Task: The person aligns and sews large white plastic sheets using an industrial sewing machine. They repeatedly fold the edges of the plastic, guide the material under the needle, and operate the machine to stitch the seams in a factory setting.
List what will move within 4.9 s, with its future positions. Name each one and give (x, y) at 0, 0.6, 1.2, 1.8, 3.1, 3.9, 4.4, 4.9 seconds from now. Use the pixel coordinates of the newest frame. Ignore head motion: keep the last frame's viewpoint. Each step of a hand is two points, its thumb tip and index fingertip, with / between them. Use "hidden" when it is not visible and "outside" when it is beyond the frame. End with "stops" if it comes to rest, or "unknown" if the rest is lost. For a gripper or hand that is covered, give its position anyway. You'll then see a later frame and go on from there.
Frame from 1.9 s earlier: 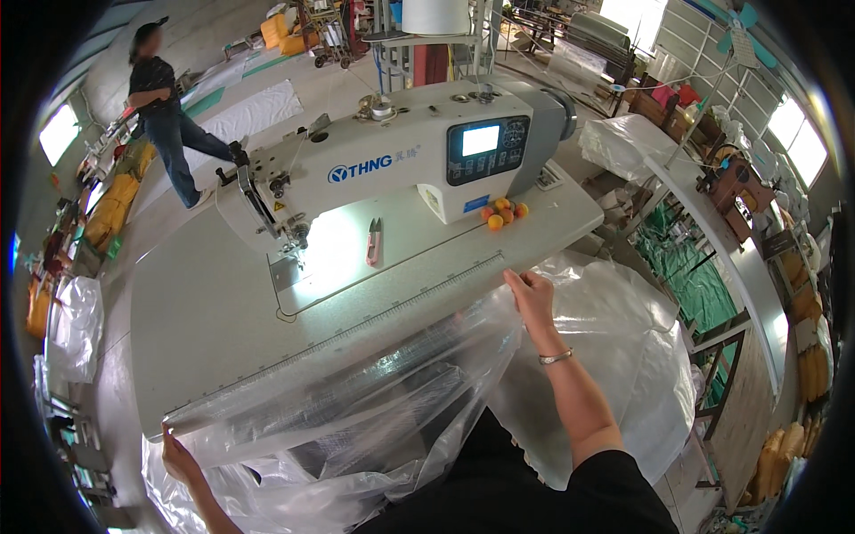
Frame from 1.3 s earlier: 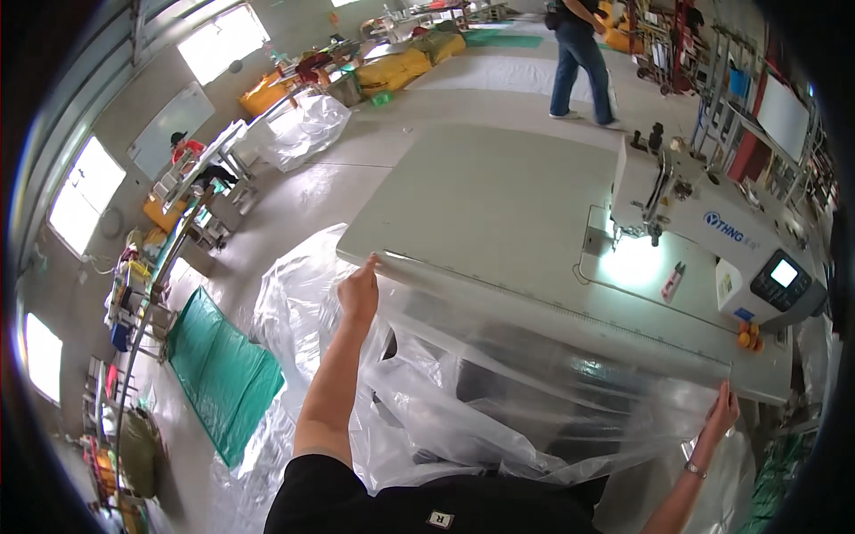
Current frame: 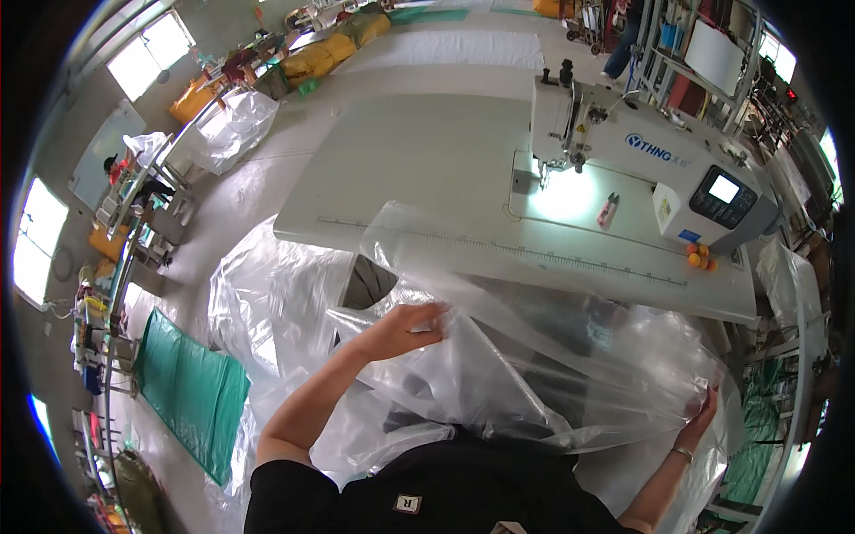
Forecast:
translucent white plastic sheet: (521, 354) (449, 364) (465, 296) (497, 342) (475, 348) (497, 331) (468, 341) (474, 339)
left hand: (436, 339)/(443, 317) (216, 256)/(227, 242) (232, 241)/(243, 240) (355, 237)/(349, 225) (300, 233)/(294, 242) (297, 229)/(292, 239) (294, 243)/(298, 243) (314, 233)/(317, 241)
right hand: (709, 390)/(714, 373) (710, 300)/(698, 264) (719, 301)/(716, 294) (681, 334)/(678, 330) (674, 330)/(669, 336) (674, 293)/(674, 302) (676, 291)/(677, 298) (687, 292)/(689, 301)

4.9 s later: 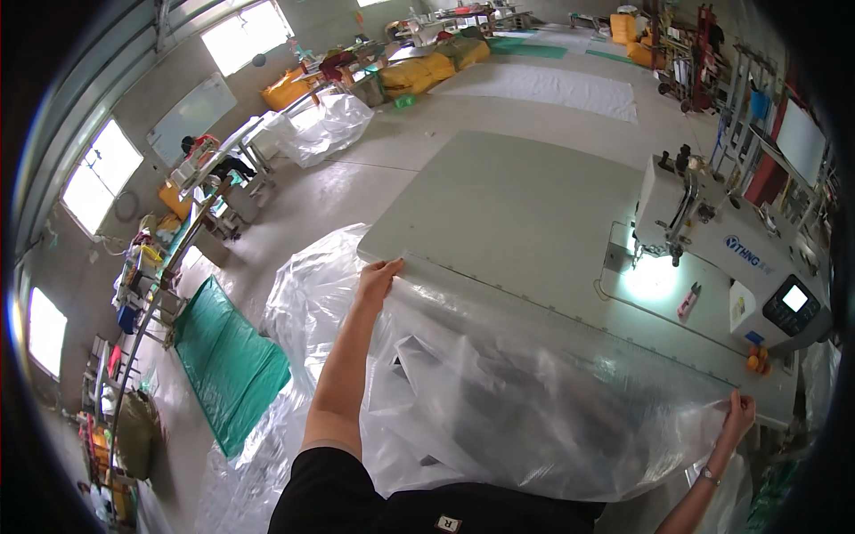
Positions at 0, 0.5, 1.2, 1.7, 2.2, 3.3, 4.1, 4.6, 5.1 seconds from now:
translucent white plastic sheet: (534, 400) (554, 396) (546, 394) (522, 417) (488, 410) (673, 428) (637, 430) (601, 430) (629, 459)
large translucent plastic sheet: hidden hidden hidden (323, 316) (323, 316) (431, 213) (410, 302) (397, 312) (414, 327)
left hand: (400, 258)/(400, 266) (380, 253)/(382, 254) (377, 253)/(377, 257) (490, 288)/(492, 294) (345, 344)/(320, 303) (515, 229)/(490, 192) (586, 404)/(606, 356) (434, 375)/(401, 344) (323, 328)/(322, 329)
right hand: (737, 390)/(737, 399) (727, 396)/(731, 398) (727, 391)/(730, 396) (623, 356)/(646, 312) (619, 364)/(622, 369) unknown

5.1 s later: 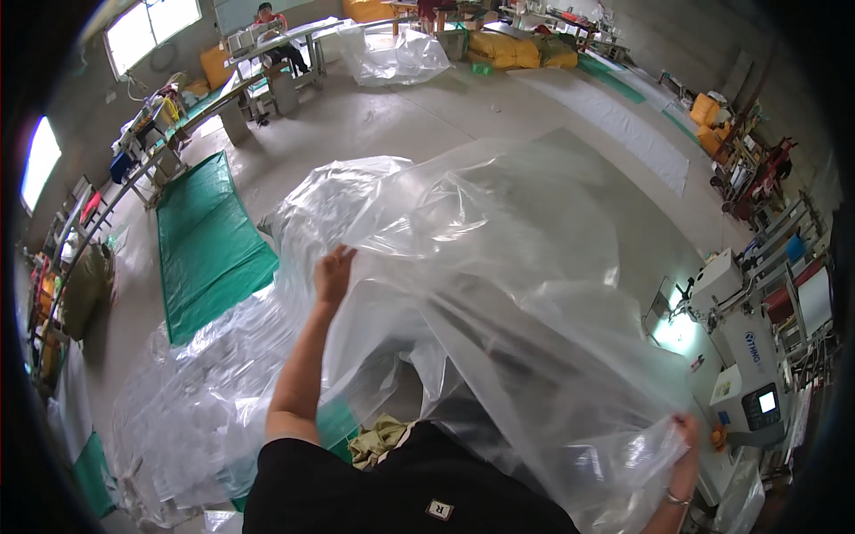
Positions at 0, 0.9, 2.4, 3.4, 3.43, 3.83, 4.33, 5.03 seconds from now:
translucent white plastic sheet: (601, 474) (584, 486) hidden (583, 123) (583, 108) (488, 264) (548, 348) (560, 352)
large translucent plastic sheet: (468, 287) (500, 275) (560, 451) stops
left hand: (353, 251)/(348, 251) (526, 245)/(533, 226) (723, 479)/(766, 411) outside outside (459, 157)/(435, 138) (486, 174)/(475, 165) (547, 278)/(563, 242)
right hand: (671, 422)/(667, 423) (668, 444)/(669, 450) unknown

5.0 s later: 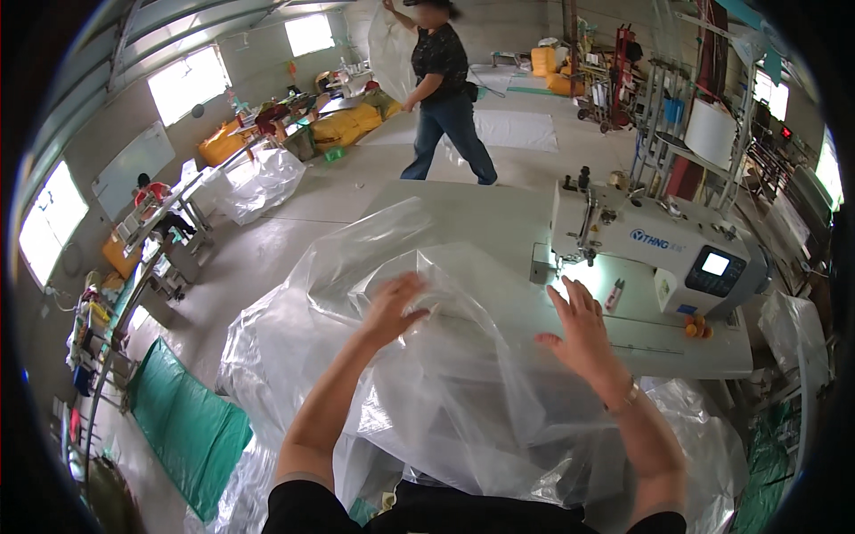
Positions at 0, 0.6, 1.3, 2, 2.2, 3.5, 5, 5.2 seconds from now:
translucent white plastic sheet: (461, 374) (429, 348) (408, 376) (454, 398) (450, 398) (447, 390) (402, 356) (404, 353)
left hand: (422, 321)/(418, 284) (317, 284)/(322, 285) (448, 321)/(448, 290) (476, 325)/(471, 315) (477, 322)/(471, 318) (401, 236)/(396, 239) (374, 318)/(377, 283) (372, 314)/(373, 280)
right hand: (546, 339)/(555, 304) (545, 337)/(551, 325) (530, 476)/(537, 457) (535, 372)/(544, 353) (515, 341)/(528, 325) (480, 336)/(483, 319) (540, 445)/(571, 420) (505, 446)/(531, 419)

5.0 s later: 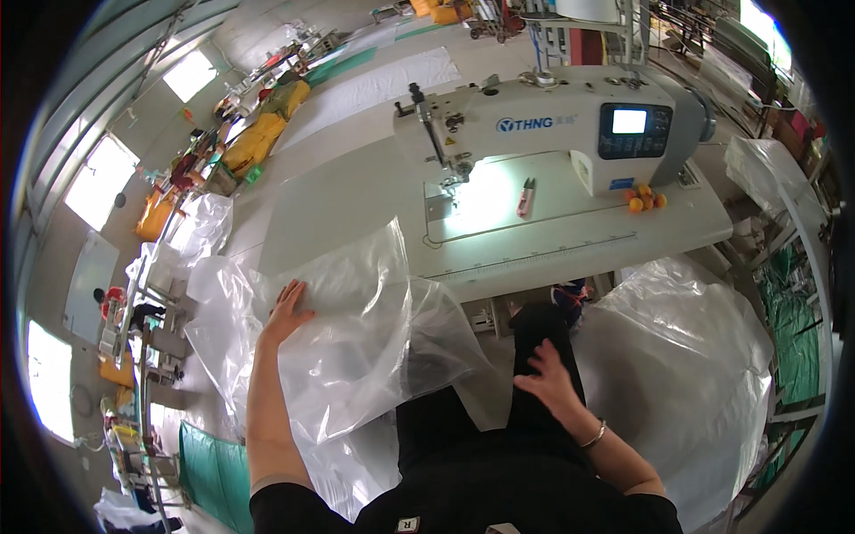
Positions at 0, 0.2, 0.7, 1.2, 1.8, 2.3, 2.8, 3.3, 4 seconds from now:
translucent white plastic sheet: (354, 340) (356, 336) (365, 326) (369, 322) (374, 314) (380, 325) (386, 336) (316, 325) (304, 348)
left hand: (313, 317)/(303, 284) (311, 313)/(300, 282) (301, 313)/(286, 288) (395, 321)/(387, 276) (514, 334)/(522, 287) (515, 346)/(518, 299) (504, 231)/(500, 219) (289, 153)/(286, 149) (229, 172)/(232, 162)
right hand: (515, 382)/(544, 343) (486, 392)/(502, 355) (542, 212)/(537, 227) (540, 237)/(545, 247) (541, 241)/(530, 246) (544, 239)/(532, 246) (518, 236)/(512, 233) (389, 355)/(389, 292) (428, 338)/(431, 319)

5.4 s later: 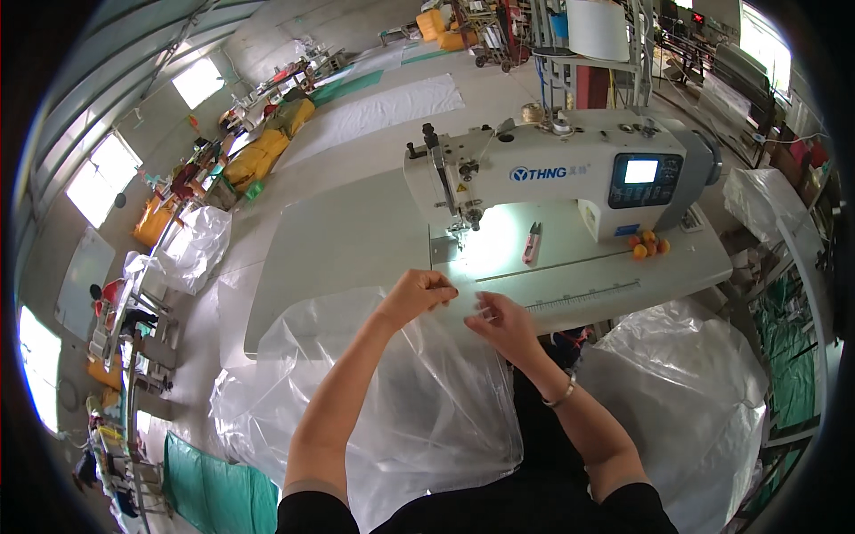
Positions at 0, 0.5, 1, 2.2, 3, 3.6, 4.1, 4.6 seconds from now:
translucent white plastic sheet: (394, 407) (392, 404) (384, 399) (380, 381) (371, 378) (368, 394) (368, 378) (366, 375)
left hand: (455, 290)/(452, 296) (457, 283)/(455, 296) (455, 273)/(453, 282) (474, 276)/(471, 266) (477, 291)/(469, 259) (488, 285)/(477, 257) (479, 279)/(466, 260) (473, 282)/(461, 261)
right hand: (475, 319)/(484, 300) (467, 310)/(465, 291) (496, 371)/(499, 364) (472, 322)/(476, 311) (479, 257)/(475, 255) (487, 251)/(482, 246) (500, 230)/(495, 223) (489, 219)/(491, 216)

